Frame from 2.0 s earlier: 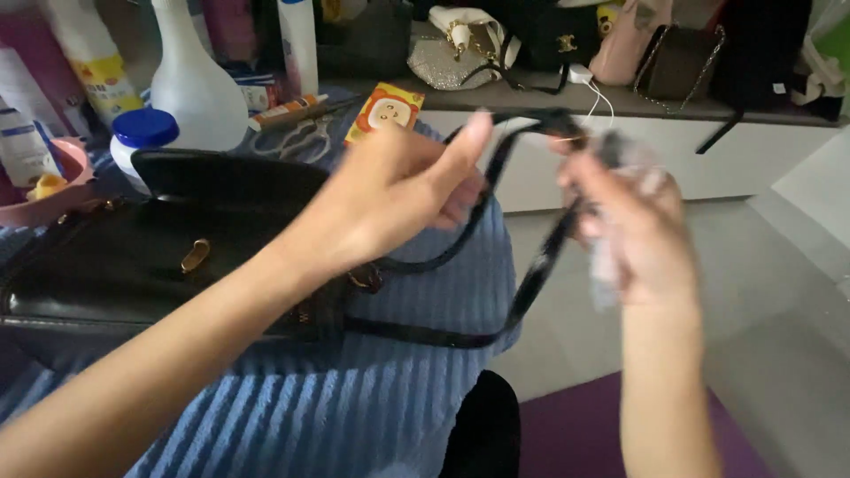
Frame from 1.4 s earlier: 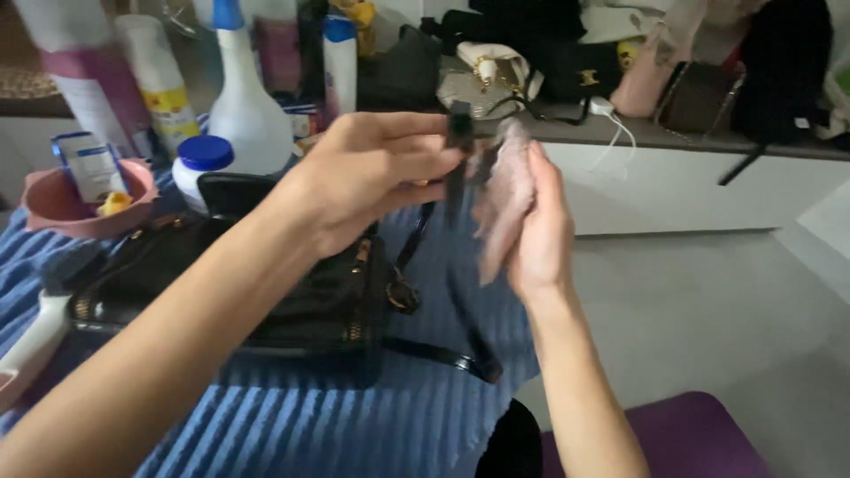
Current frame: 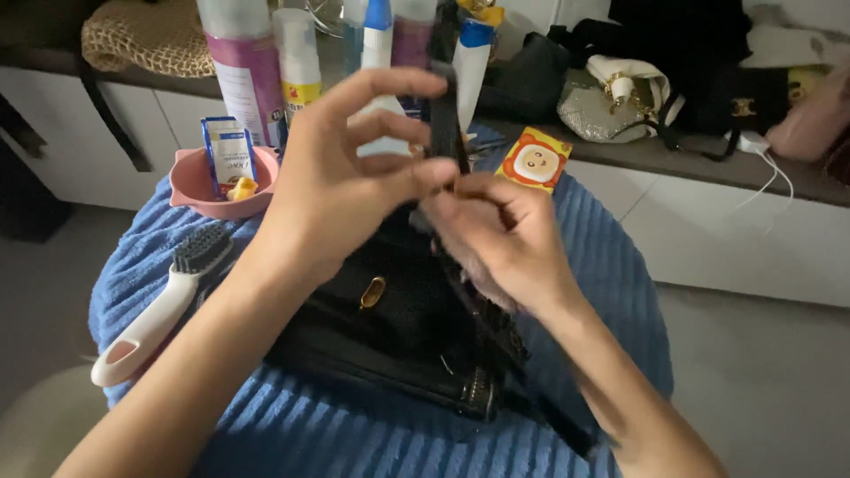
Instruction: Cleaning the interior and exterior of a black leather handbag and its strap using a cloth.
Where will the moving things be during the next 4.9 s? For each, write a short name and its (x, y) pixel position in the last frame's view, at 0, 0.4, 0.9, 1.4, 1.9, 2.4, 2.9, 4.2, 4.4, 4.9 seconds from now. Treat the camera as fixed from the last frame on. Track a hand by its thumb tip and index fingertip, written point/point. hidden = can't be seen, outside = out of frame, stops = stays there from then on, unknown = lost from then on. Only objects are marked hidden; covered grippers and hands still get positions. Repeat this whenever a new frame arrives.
pink cleaning cloth: (471, 263) (502, 286) (491, 290) (489, 289) (489, 290) (480, 282) (468, 276) (476, 268) (484, 278) (483, 270)
left hand: (459, 174)/(445, 96) (453, 167)/(432, 100) (416, 136)/(390, 73) (437, 156)/(422, 100) (444, 171)/(434, 117) (441, 160)/(425, 91) (461, 181)/(445, 95) (463, 180)/(443, 178) (448, 153)/(430, 154) (470, 174)/(465, 217)
right hand: (442, 203)/(440, 207) (431, 253)/(441, 288) (427, 260)/(421, 274) (427, 254)/(421, 271) (424, 267)/(423, 282) (421, 265)/(421, 267) (416, 245)/(421, 261) (441, 212)/(425, 236) (431, 233)/(427, 268) (438, 233)/(427, 252)

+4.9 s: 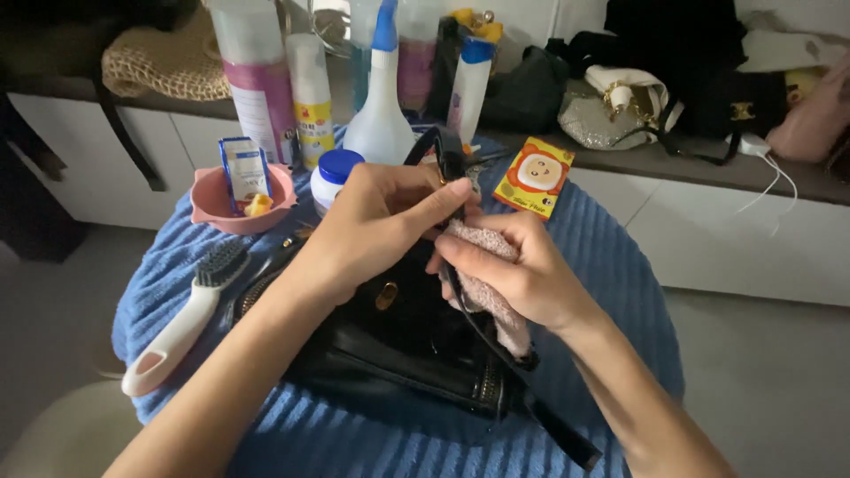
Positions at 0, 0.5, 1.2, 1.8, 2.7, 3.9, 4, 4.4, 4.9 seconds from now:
pink cleaning cloth: (486, 276) (496, 298) (501, 294) (514, 305) (493, 312) (513, 313) (507, 311) (546, 357) (532, 331)
left hand: (471, 186)/(468, 226) (436, 152)/(457, 173) (478, 197)/(482, 225) (451, 151)/(462, 176) (456, 161)/(460, 181) (478, 165)/(467, 230) (489, 198)/(473, 260) (484, 189)/(426, 244) (516, 149)/(471, 181)
right hand: (443, 242)/(433, 260) (438, 250)/(423, 282) (437, 248)/(439, 276) (442, 260)/(452, 308) (436, 243)/(443, 287) (440, 265)/(451, 325) (434, 264)/(431, 310) (472, 293)/(477, 327) (508, 314)/(540, 364)

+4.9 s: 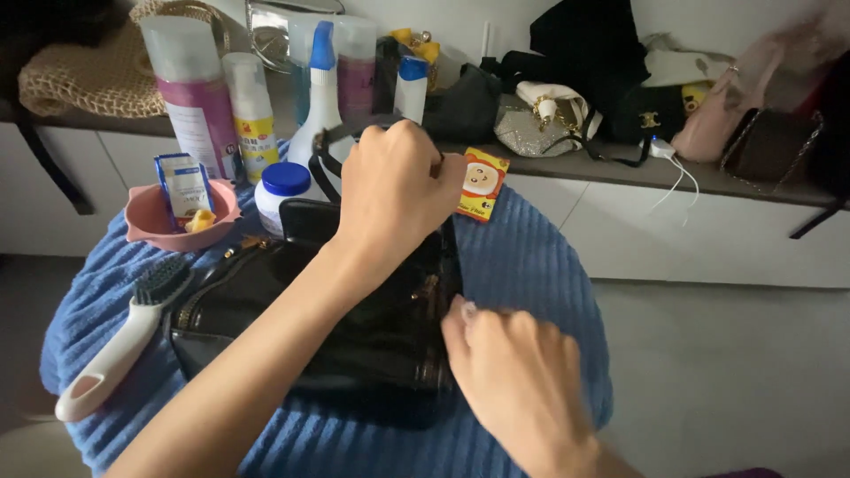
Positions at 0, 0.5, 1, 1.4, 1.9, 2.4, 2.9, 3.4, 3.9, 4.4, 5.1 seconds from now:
black leather handbag with strap: (323, 319) (312, 317) (313, 313) (308, 316) (311, 309) (307, 308) (305, 309) (307, 311) (303, 315) (307, 325) (267, 393)
pink cleaning cloth: (469, 316) (468, 378) (471, 344) (493, 330) (547, 337) (517, 312) (511, 383) (473, 390) (513, 368) (485, 307) (442, 351)
left hand: (444, 157)/(404, 186) (477, 153)/(452, 166) (497, 167)/(475, 177) (516, 183)/(469, 201) (520, 340)/(494, 271) (443, 448)/(448, 309) (438, 439)/(442, 305) (439, 436)/(444, 306) (434, 439)/(442, 311) (444, 458)/(447, 346) outside/(350, 463)
right hand: (446, 303)/(478, 345) (447, 289)/(478, 363) (448, 266)/(448, 263) (461, 263)/(497, 219) (538, 253)/(535, 235) (515, 307)/(525, 298) (490, 404)/(477, 387) (471, 406)/(454, 391) (501, 352)/(501, 365) (435, 246)/(454, 248) (418, 404)/(385, 407)

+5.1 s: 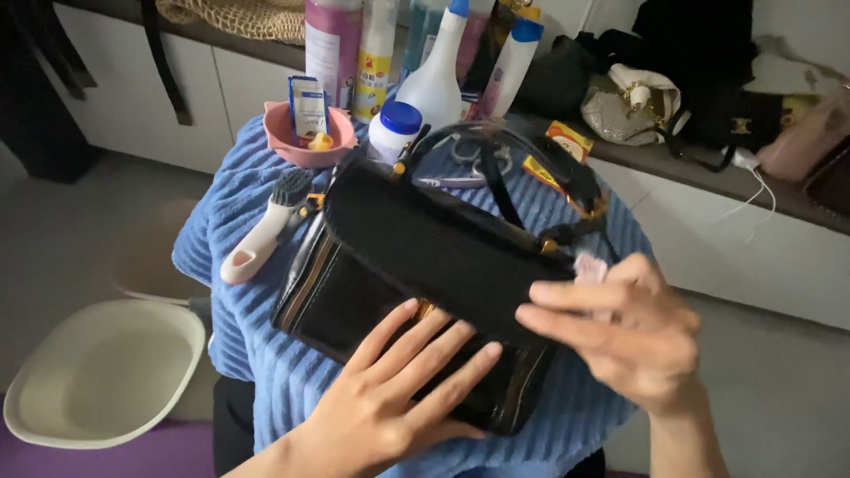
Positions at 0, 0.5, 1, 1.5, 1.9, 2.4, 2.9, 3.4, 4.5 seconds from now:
black leather handbag with strap: (425, 285) (426, 329) (434, 316) (467, 198) (453, 160) (440, 191) (459, 239) (434, 251) (473, 254)
pink cleaning cloth: (591, 276) (592, 400) (683, 329) (727, 201) (742, 232) (814, 229) outside (749, 358) hidden
left hand: (487, 434)/(492, 351) (354, 327)/(319, 172) (389, 292)/(337, 195) (447, 171)/(372, 124) (403, 90)/(378, 75) (391, 86)/(391, 62) (417, 170)/(434, 126) (418, 182)/(451, 150) (418, 171)/(430, 133)
right hand: (558, 316)/(530, 313) outside/(572, 442) (648, 242)/(631, 234) (784, 114)/(747, 137) (798, 183)/(776, 187) (840, 150)/(828, 139) outside (717, 316)/(693, 307) (491, 120)/(475, 110)

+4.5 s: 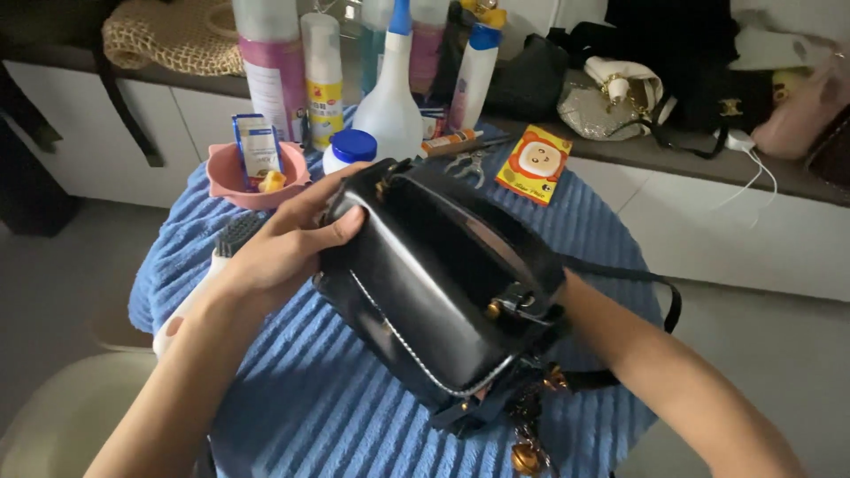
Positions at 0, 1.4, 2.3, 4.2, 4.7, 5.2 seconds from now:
black leather handbag with strap: (438, 292) (418, 291) (416, 287) (386, 290) (366, 291) (462, 293)
pink cleaning cloth: hidden hidden (669, 268) (562, 241) (712, 300) (738, 292)
left hand: (360, 214)/(377, 166) (369, 207)/(375, 170) (375, 207)/(376, 171) (335, 213)/(348, 174) unknown
right hand: (444, 144)/(428, 133) (457, 225)/(443, 200) (670, 252)/(673, 271) (555, 258)/(573, 252) (704, 309)/(719, 301) (754, 275)/(748, 282)

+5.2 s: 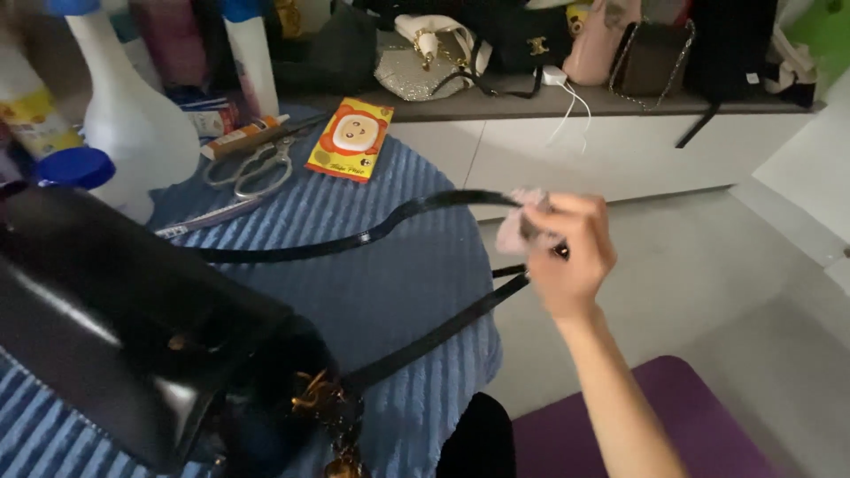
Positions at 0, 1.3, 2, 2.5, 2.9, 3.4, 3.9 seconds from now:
black leather handbag with strap: (139, 339) (138, 343) (102, 332) (179, 335) (105, 356) (128, 345) (128, 352)
pink cleaning cloth: (525, 223) (545, 226) (559, 167) (540, 230) (447, 245) (368, 367) (375, 391)
right hand: (535, 203)/(528, 211) (551, 228)/(530, 217) (537, 168)/(545, 180) (527, 226)/(526, 239) (432, 263)/(441, 208) (399, 367)/(364, 382) (385, 400)/(360, 408)

